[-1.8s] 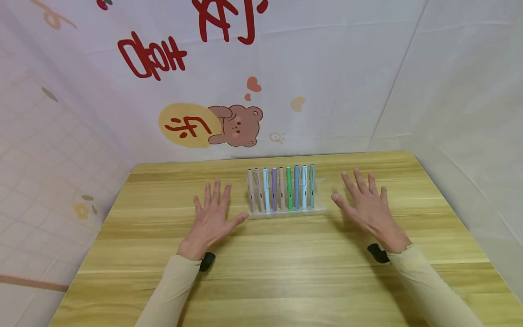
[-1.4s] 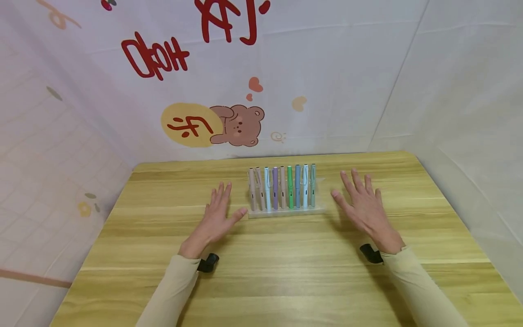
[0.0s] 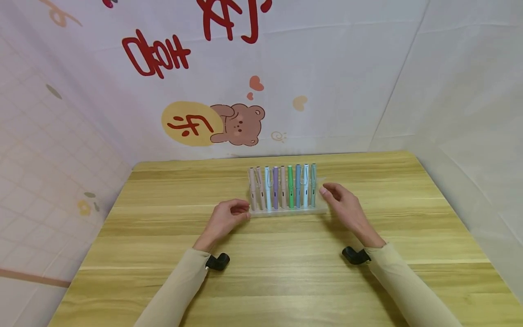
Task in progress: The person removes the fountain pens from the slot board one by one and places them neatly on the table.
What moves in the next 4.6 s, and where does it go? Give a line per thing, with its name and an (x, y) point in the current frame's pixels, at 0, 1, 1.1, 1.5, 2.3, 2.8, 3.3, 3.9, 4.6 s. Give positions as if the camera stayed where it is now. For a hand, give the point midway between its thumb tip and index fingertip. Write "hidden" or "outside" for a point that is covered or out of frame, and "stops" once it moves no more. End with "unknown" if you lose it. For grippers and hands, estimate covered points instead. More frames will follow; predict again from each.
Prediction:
sage green fountain pen: (314, 185) (314, 185) (314, 185) (314, 183) (325, 176) (338, 177) (343, 183) (339, 188) (337, 190)
right hand: (324, 187) (315, 193) (315, 194) (316, 192) (326, 183) (337, 185) (344, 190) (341, 193) (338, 196)

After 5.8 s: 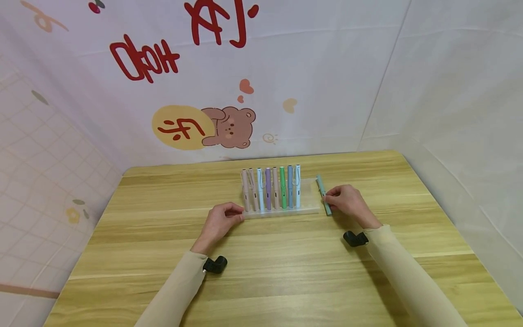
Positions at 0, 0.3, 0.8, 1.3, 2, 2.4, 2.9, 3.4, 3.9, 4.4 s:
right hand: (326, 200) (326, 200) (325, 200) (327, 196) (326, 189) (314, 192) (304, 194) (300, 194) stops

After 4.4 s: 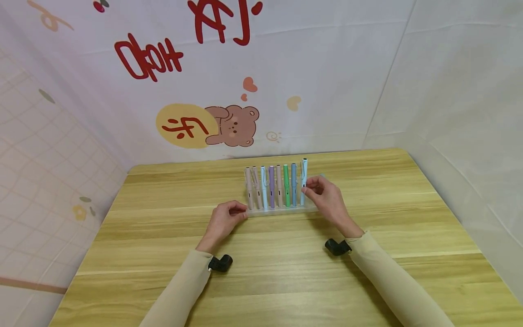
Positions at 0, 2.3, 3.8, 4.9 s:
pale blue fountain pen: (303, 182) (335, 182) (345, 183) (338, 188)
right hand: (305, 188) (337, 189) (348, 187) (340, 192)

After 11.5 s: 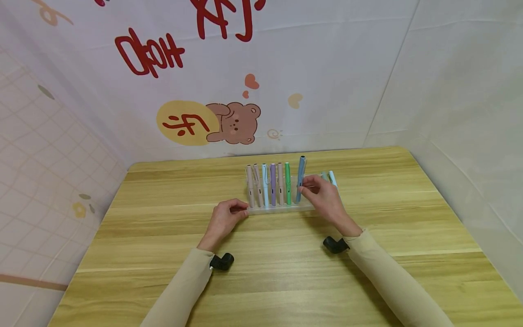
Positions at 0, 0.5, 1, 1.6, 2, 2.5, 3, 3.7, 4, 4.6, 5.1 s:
steel blue fountain pen: (300, 178) (309, 175) (320, 173) (334, 171) (343, 172) (348, 173) (350, 177) (347, 186) (347, 189) (345, 191) (343, 192)
right hand: (301, 186) (309, 183) (320, 181) (333, 180) (343, 180) (349, 180) (352, 183) (349, 190) (349, 193) stops

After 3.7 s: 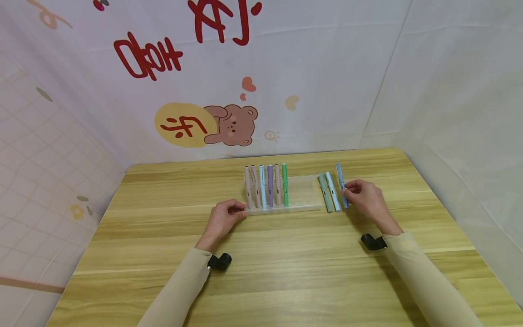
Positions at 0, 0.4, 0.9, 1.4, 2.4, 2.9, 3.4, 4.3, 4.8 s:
right hand: (345, 190) (345, 193) (343, 195) (343, 195) (344, 195) (344, 185) (319, 189) (288, 194) (286, 194)

